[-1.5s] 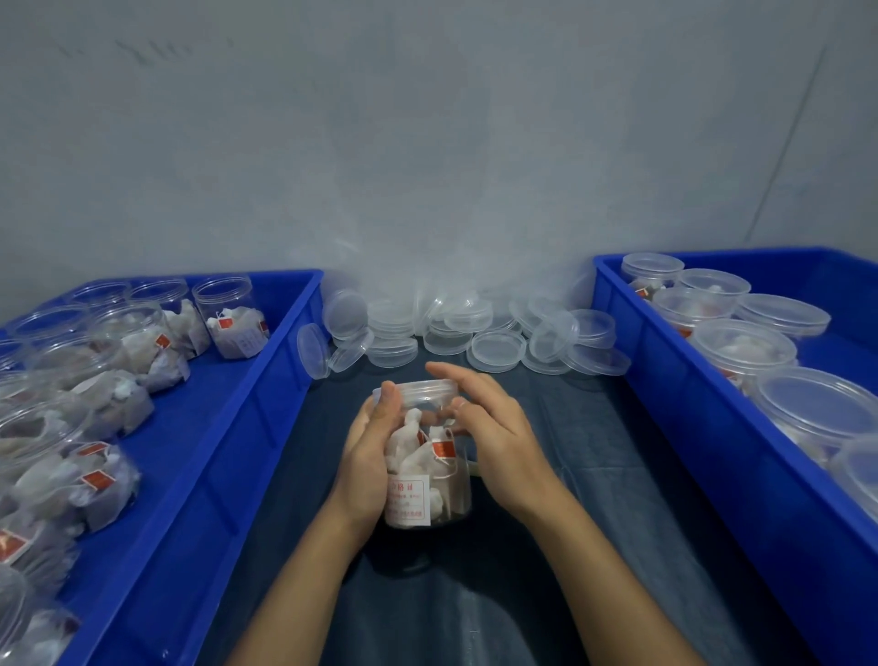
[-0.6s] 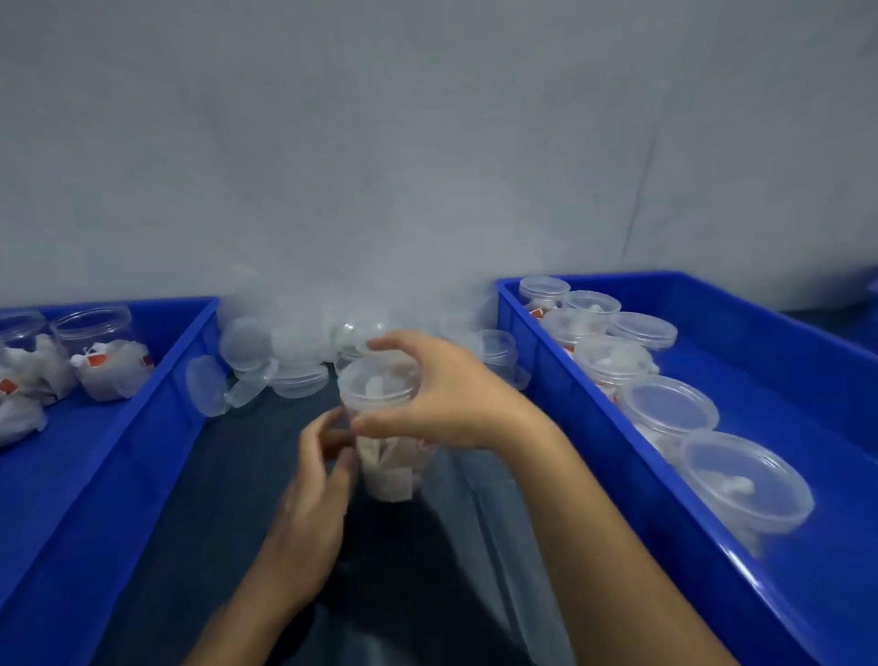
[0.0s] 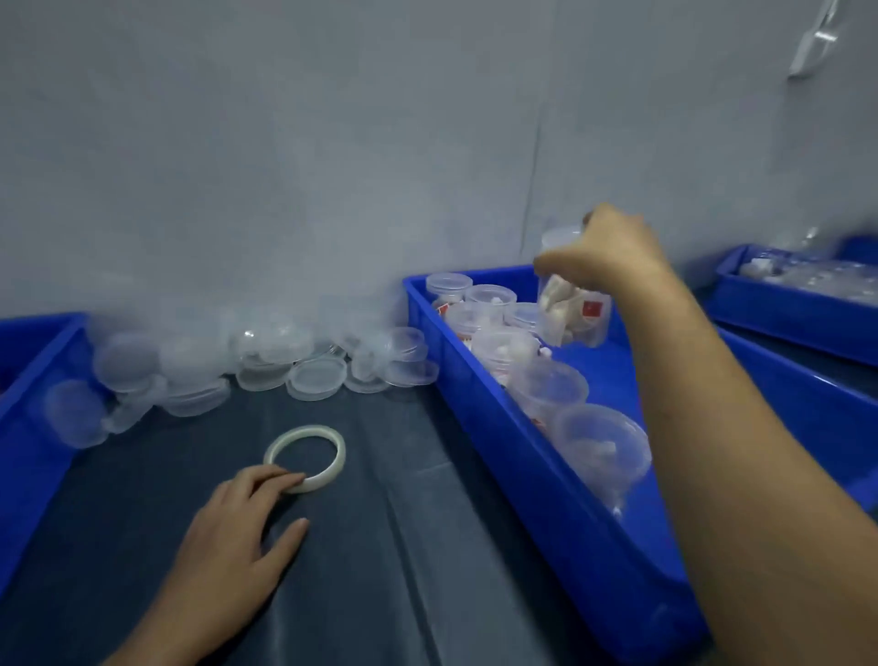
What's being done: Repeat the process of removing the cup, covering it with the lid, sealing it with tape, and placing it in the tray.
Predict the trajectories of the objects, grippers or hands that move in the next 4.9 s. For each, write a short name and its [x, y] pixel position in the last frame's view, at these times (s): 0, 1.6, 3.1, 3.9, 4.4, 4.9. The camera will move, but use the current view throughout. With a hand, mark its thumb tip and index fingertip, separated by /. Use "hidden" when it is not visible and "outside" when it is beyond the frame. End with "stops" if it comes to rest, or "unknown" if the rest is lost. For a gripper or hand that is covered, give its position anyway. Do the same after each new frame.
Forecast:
clear plastic jar of tea bags: [575, 291] hidden hidden [491, 362] stops
clear plastic jar of tea bags: outside outside outside [164, 461] [187, 454] [186, 453]
left hand: [306, 524]/[306, 487] [205, 490]/[227, 452] [88, 472]/[56, 442] [229, 470]/[153, 424] [248, 464]/[185, 425] [243, 466]/[174, 429]
right hand: [544, 267]/[576, 254] [253, 481]/[248, 474] outside [217, 464]/[188, 435] [354, 380]/[350, 350] [345, 393]/[338, 357]

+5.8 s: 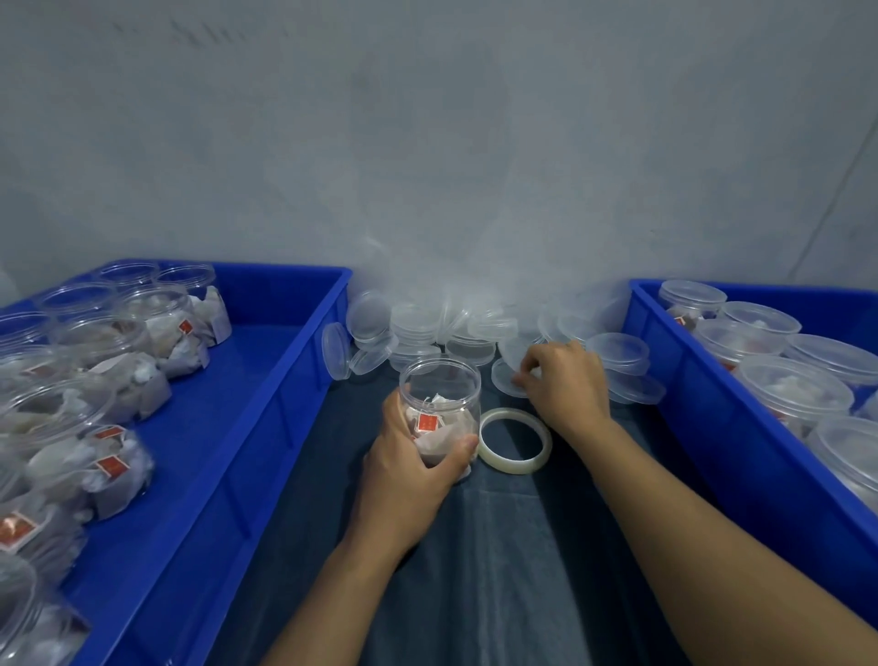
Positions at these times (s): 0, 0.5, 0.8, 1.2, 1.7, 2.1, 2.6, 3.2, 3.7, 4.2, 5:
clear plastic jar of tea bags: [442, 413] [440, 415] [454, 432] [473, 442] [470, 442] [468, 443] [465, 443] [465, 442] [467, 441] [467, 431] [479, 474]
translucent round plastic lid: [521, 360] [526, 355] [476, 391] [477, 394] [473, 393] [470, 394] [465, 395] [467, 397] [470, 397] [495, 400] [505, 409]
left hand: [474, 441]/[426, 390] [468, 437]/[402, 361] [483, 444]/[415, 359] [471, 421]/[435, 371] [470, 417]/[431, 365] [472, 419]/[430, 364] [454, 416]/[425, 365] [442, 415]/[431, 373] [459, 419]/[446, 380] [491, 457]/[447, 375] [478, 442]/[485, 424]
right hand: [515, 370]/[528, 371] [566, 366]/[587, 338] [520, 383]/[516, 374] [523, 379]/[507, 382] [519, 389]/[502, 360] [517, 395]/[502, 369] [506, 398]/[500, 371] [480, 416]/[492, 378] [462, 430]/[498, 384] [487, 413]/[492, 385] [520, 417]/[492, 403]

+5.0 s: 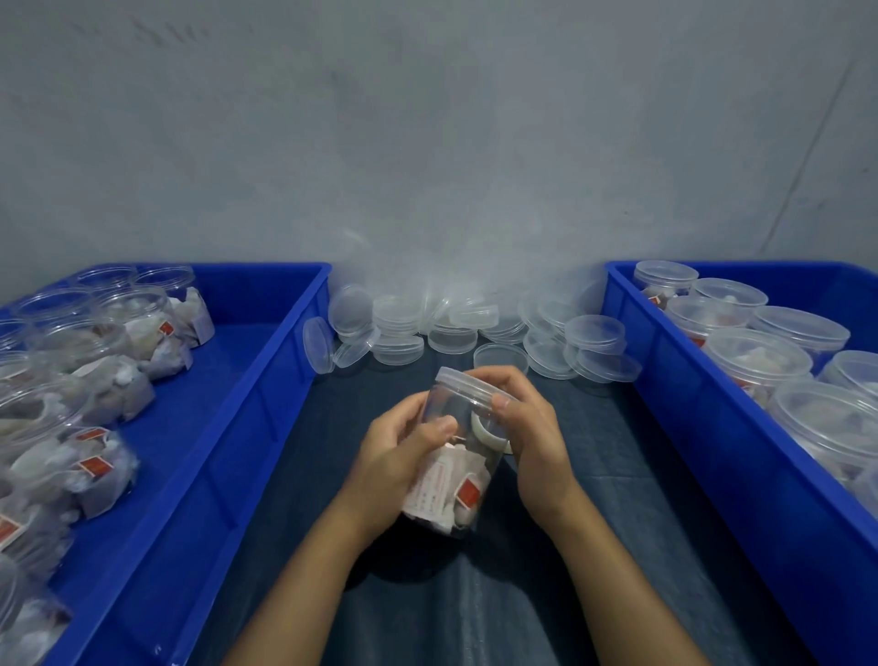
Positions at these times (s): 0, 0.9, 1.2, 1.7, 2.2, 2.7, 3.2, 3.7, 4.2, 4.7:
clear plastic jar of tea bags: [457, 453] [456, 451] [448, 420] [462, 451] [463, 446] [469, 459] [474, 457] [471, 437] [471, 428] [413, 405]
translucent round plastic lid: [476, 389] [474, 389] [471, 386] [482, 386] [481, 387] [488, 394] [491, 396] [493, 390] [490, 387] [415, 362]
left hand: [453, 422]/[463, 406] [456, 417]/[460, 397] [485, 443]/[439, 358] [455, 416]/[468, 397] [487, 436]/[461, 378] [473, 422]/[473, 403] [489, 435]/[480, 403] [509, 453]/[470, 367] [505, 446]/[457, 366] [443, 406]/[380, 359]
right hand: [493, 396]/[468, 385] [485, 398]/[458, 376] [463, 395]/[455, 361] [486, 381]/[474, 362] [484, 381]/[470, 371] [491, 381]/[475, 366] [478, 390]/[472, 377] [462, 397]/[473, 387] [458, 389]/[471, 379] [482, 447]/[488, 438]

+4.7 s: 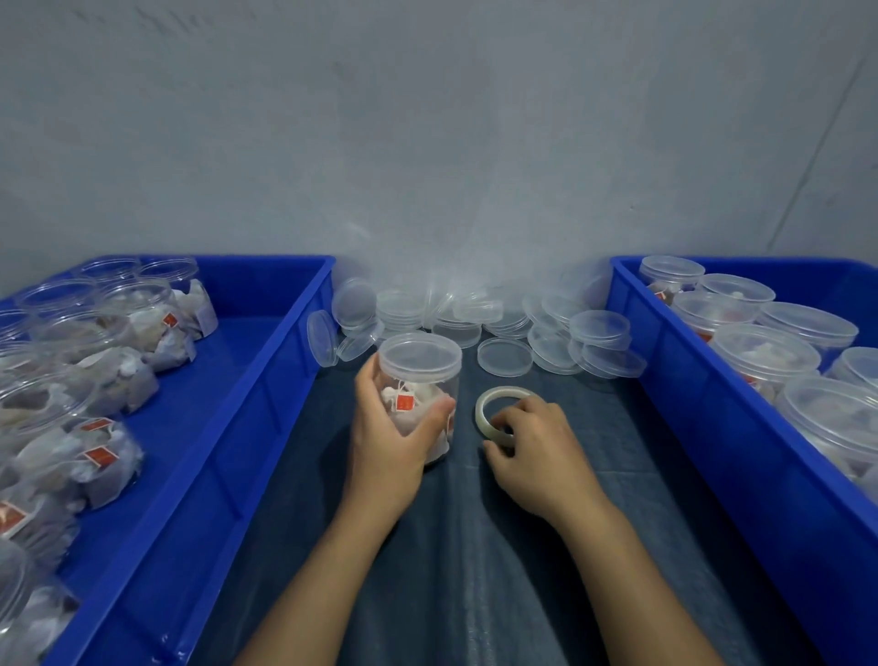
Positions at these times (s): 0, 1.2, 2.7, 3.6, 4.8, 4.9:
roll of clear tape: [506, 416] [475, 382] [482, 373] [489, 371] [474, 394] [465, 388]
left hand: [448, 400]/[385, 352] [462, 400]/[454, 366] [436, 379]/[439, 392] [449, 391]/[446, 394] [431, 403]/[427, 406] [424, 400]/[421, 403]
right hand: [486, 441]/[492, 432] [480, 408]/[472, 389] [475, 418]/[462, 392] [479, 412]/[470, 388] [462, 396]/[464, 373] [458, 389]/[461, 359]

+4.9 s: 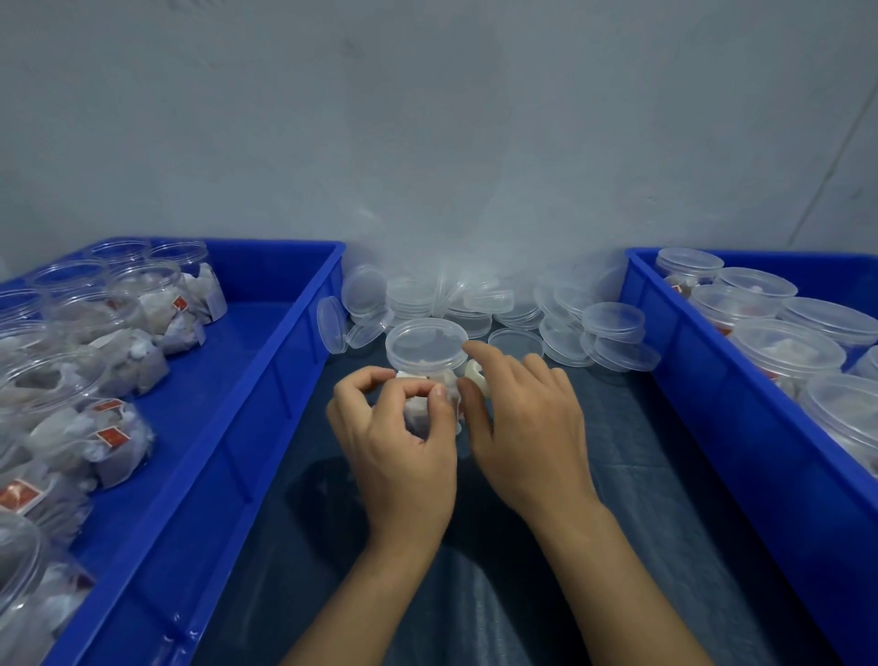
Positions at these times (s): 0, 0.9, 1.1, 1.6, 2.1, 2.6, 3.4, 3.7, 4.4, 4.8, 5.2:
clear plastic jar of tea bags: [428, 379] [424, 382] [424, 384] [425, 384] [397, 390] [407, 403] [420, 412] [423, 410] [409, 411] [418, 418] [426, 426]
roll of clear tape: [479, 378] hidden hidden hidden [451, 370] [468, 361] hidden hidden [479, 379] [490, 380] [501, 386]
translucent round plastic lid: [427, 342] [426, 343] [426, 344] [426, 343] [403, 343] [413, 349] [429, 359] [431, 358] [410, 356] [425, 361] [436, 365]
left hand: [437, 388]/[433, 392] [426, 380]/[426, 387] [431, 379]/[424, 386] [436, 373]/[399, 340] [413, 356]/[372, 338] [420, 354]/[384, 349] [412, 357]/[405, 359] [433, 356]/[416, 355] [410, 345]/[405, 362] [405, 345]/[416, 380] [398, 347]/[429, 372]
right hand: [471, 378]/[474, 348] [473, 371]/[469, 354] [471, 369]/[471, 361] [477, 374]/[470, 362] [460, 392]/[444, 345] [479, 369]/[470, 361] [477, 378]/[461, 345] [476, 377]/[462, 348] [470, 373]/[459, 343] [477, 374]/[468, 345] [475, 378]/[467, 358]

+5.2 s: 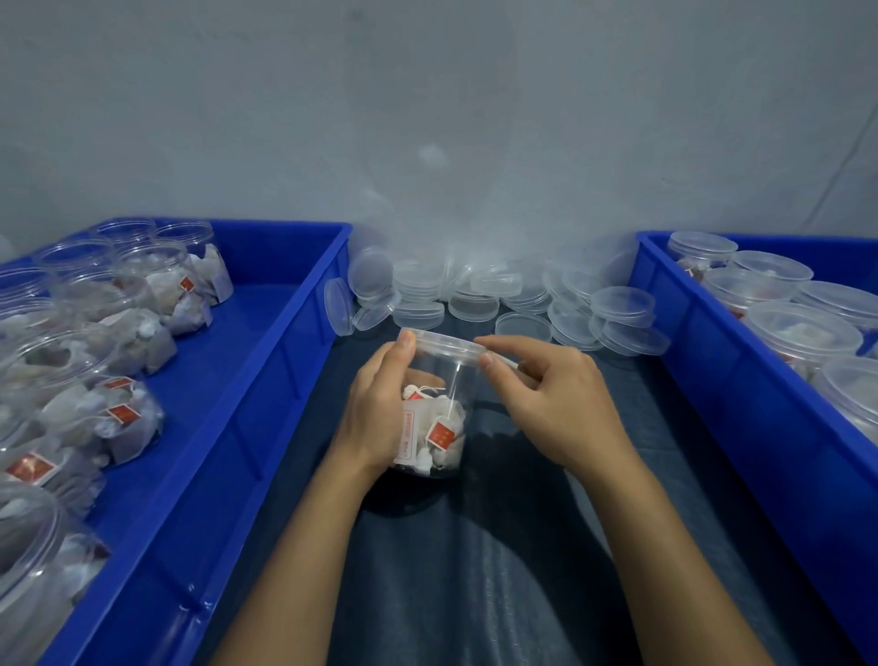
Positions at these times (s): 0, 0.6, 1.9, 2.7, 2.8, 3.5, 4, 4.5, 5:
clear plastic jar of tea bags: [436, 405] [443, 377] [445, 394] [434, 400] [436, 400] [445, 407] [439, 391] [429, 396] [443, 404]
left hand: [408, 326]/[438, 353] [483, 378]/[415, 318] [478, 385]/[425, 327] [439, 328]/[416, 343] [435, 327]/[417, 344] [417, 327]/[427, 353] [471, 347]/[416, 309] [434, 331]/[405, 309] [429, 331]/[416, 323]
right hand: [485, 358]/[477, 338] [491, 352]/[478, 342] [499, 356]/[494, 339] [500, 351]/[493, 336] [500, 352]/[496, 339] [487, 353]/[486, 348] [496, 359]/[484, 354] [486, 351]/[485, 331] [487, 353]/[481, 334]

